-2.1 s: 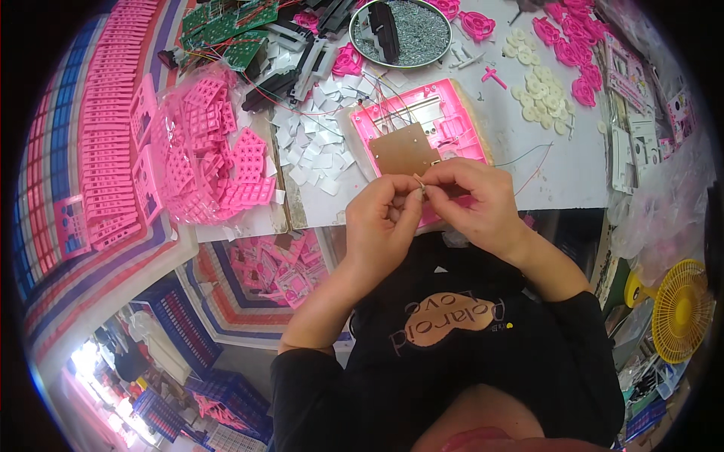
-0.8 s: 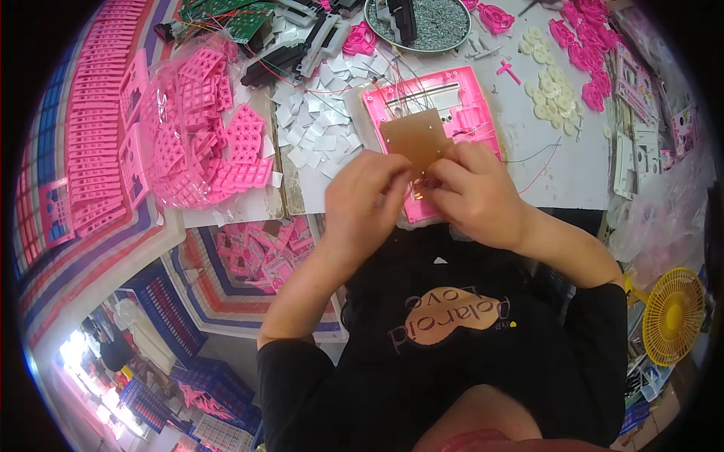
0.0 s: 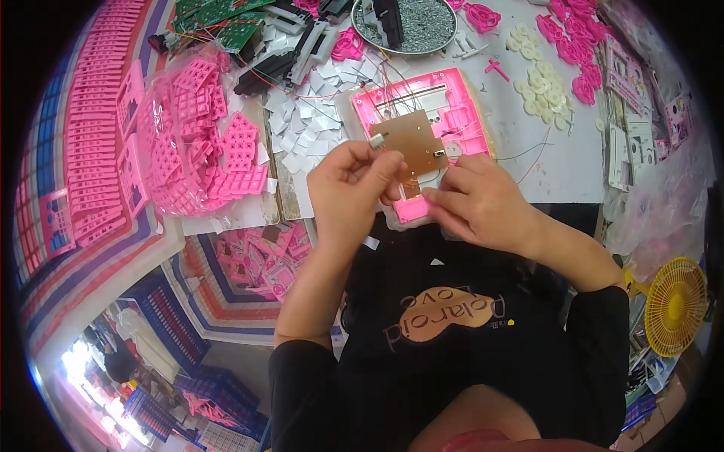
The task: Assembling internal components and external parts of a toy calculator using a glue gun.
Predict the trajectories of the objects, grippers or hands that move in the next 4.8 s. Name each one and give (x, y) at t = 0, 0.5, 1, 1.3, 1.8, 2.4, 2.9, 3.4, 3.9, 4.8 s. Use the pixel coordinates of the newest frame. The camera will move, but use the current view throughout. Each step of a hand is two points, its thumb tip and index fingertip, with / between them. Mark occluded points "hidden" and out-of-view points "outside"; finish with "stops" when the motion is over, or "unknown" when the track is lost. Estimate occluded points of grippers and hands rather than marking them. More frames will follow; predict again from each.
pink plastic toy casing: (422, 141) (427, 140) (422, 140) (419, 139) (425, 150) (428, 156) (437, 155) (435, 143) (422, 136) (433, 147)
left hand: (393, 157)/(393, 161) (442, 195)/(448, 173) (444, 209)/(450, 200) (442, 216)/(472, 194) (438, 219)/(474, 195) (387, 97)/(375, 87) (407, 108)/(408, 95) (419, 148)/(424, 123) (448, 214)/(475, 195) (403, 163)/(406, 140)
right hand: (441, 213)/(422, 188) (481, 185)/(474, 170) (481, 201)/(477, 188) (485, 199)/(476, 180) (416, 100)/(429, 95) (419, 103)/(420, 99) (428, 102)/(420, 83) (491, 183)/(487, 168) (488, 195)/(490, 184) (508, 136)/(504, 115)

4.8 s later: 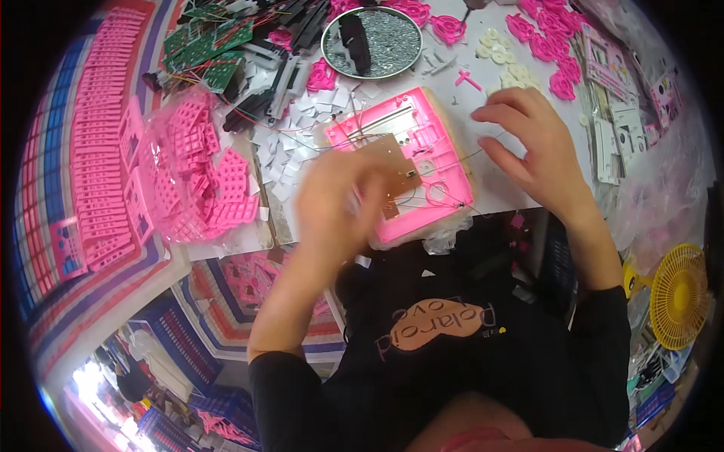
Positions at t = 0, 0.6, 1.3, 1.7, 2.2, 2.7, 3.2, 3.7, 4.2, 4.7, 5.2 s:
pink plastic toy casing: (399, 166) (399, 166) (399, 166) (403, 165) (405, 195) (406, 169) (404, 171) stops
left hand: (379, 186)/(379, 164) (348, 170)/(337, 161) (360, 107)/(350, 108) (384, 143)/(384, 139) (400, 147)/(399, 139) (388, 129)/(381, 124) (394, 131)/(388, 127) (394, 131)/(387, 126) (391, 120)/(390, 111) (345, 120)/(337, 116) (367, 138)/(359, 124)
right hand: (480, 148)/(473, 127) (378, 103)/(361, 98) (411, 125)/(409, 120) (428, 172)/(425, 164) (435, 165)/(431, 158) (417, 140)/(416, 129) (427, 159)/(422, 149) (427, 160)/(421, 151) (416, 155)/(406, 141) (382, 116)/(372, 103) (379, 135)/(378, 121)

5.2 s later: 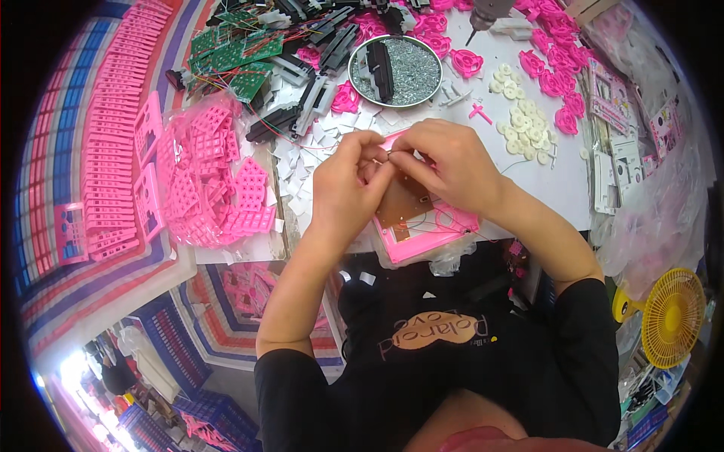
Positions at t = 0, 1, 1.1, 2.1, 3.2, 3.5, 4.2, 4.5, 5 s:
black and grey plastic roller module: (377, 71) (385, 76) (382, 76) (414, 190) (417, 189) (419, 188) (430, 187) (429, 182) (417, 194)
grey electric screwdriver: (491, 10) (491, 10) (491, 10) (491, 10) (491, 14) (491, 15) (590, 118) (597, 170) (563, 170)
left hand: (386, 162)/(381, 148) (390, 185)/(388, 176) (389, 189)/(387, 179) (387, 185)/(388, 173) (399, 178)/(391, 173) (392, 68)/(378, 64) (416, 168)/(418, 157) (418, 193)/(418, 184) (403, 214)/(390, 187)
right hand: (399, 160)/(400, 148) (396, 60)/(361, 60) (397, 60)/(362, 61) (439, 207)/(426, 168) (478, 164)/(465, 113) unknown

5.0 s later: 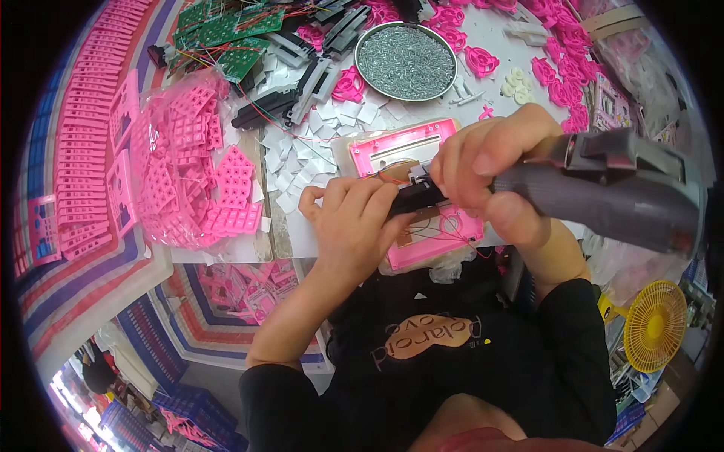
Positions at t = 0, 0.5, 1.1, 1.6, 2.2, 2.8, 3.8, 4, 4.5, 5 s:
black and grey plastic roller module: (415, 194) (415, 196) (427, 194) (404, 156) (391, 142) hidden (405, 144) stops
grey electric screwdriver: (588, 194) (578, 212) (570, 127) (577, 26) hidden hidden outside outside (524, 74) (618, 111)
left hand: (404, 217)/(394, 189) (409, 218)/(395, 190) (408, 220)/(403, 198) (382, 213)/(341, 171) (398, 188)/(379, 147) (363, 134)/(358, 115) (380, 61)/(371, 58) (377, 112)/(369, 106) (397, 167)/(392, 166) (390, 187)/(390, 161)
right hand: (490, 217)/(490, 149) (455, 234)/(461, 174) (490, 236)/(419, 108) (432, 153)/(426, 143) (415, 147)/(413, 130) (513, 35)/(547, 19) (454, 2)/outside (465, 41)/(458, 1) (458, 166)/(443, 105) (530, 112)/(519, 65)

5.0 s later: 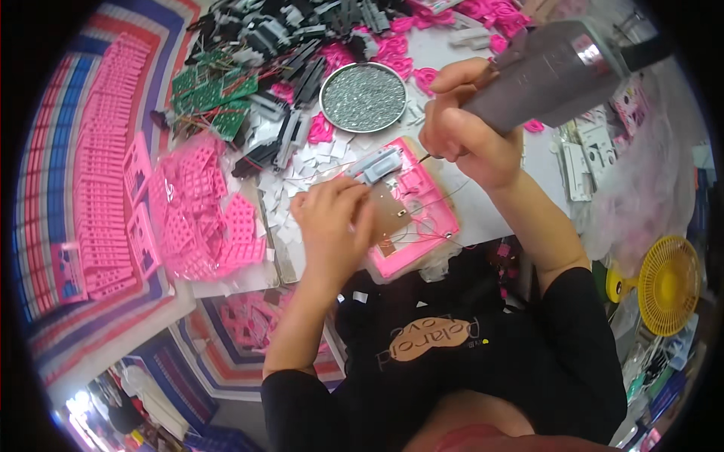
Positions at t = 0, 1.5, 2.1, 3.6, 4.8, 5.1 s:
grey electric screwdriver: (537, 81) hidden outside stops
pink plastic frame with cutouts: hidden hidden hidden hidden (163, 201) (319, 170)
left hand: (367, 207)/(363, 184) (290, 336)/(276, 300) (386, 282)/(387, 260) (421, 266)/(413, 225) (135, 250)/(115, 237) (280, 203)/(240, 163)
right hand: (441, 114)/(426, 79) outside (501, 17)/(501, 12) (421, 200)/(421, 192) (506, 40)/(508, 38) outside

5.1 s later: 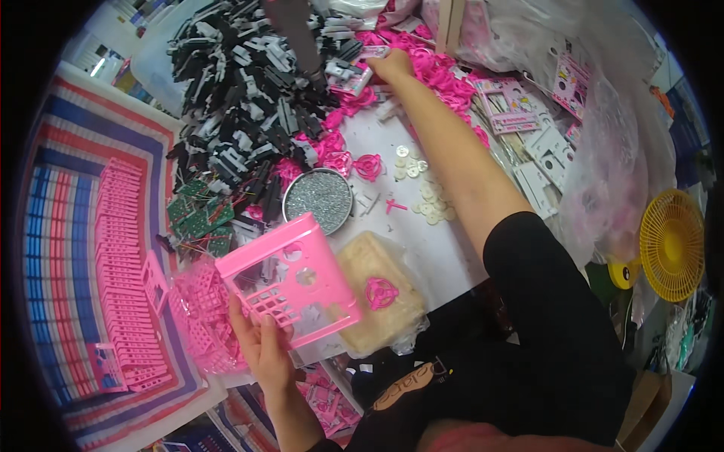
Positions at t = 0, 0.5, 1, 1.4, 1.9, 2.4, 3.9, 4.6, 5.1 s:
pink plastic frame with cutouts: (290, 282) (279, 289) (313, 265) (306, 282) (303, 286) (317, 290) (300, 293) (279, 267) (295, 288)
cartoon-printed face panel: (358, 70) (476, 42) (295, 332) (290, 298) (286, 316) (316, 316) (309, 310) (282, 288) (299, 305)
left hand: (265, 315)/(231, 289) (273, 329)/(265, 306) (307, 318)/(313, 306) (282, 330)/(263, 311) (279, 351)/(249, 328) (345, 331)/(300, 311) (264, 302)/(260, 290) (258, 329)/(272, 315) (233, 310)/(250, 292)
right hand: (367, 62)/(382, 61) (488, 60)/(490, 53) (401, 311)/(389, 236) (344, 264)/(326, 244) (348, 271)/(341, 260) (347, 305)/(341, 290) (360, 319)/(335, 280) (347, 309)/(320, 277) (361, 312)/(334, 280)

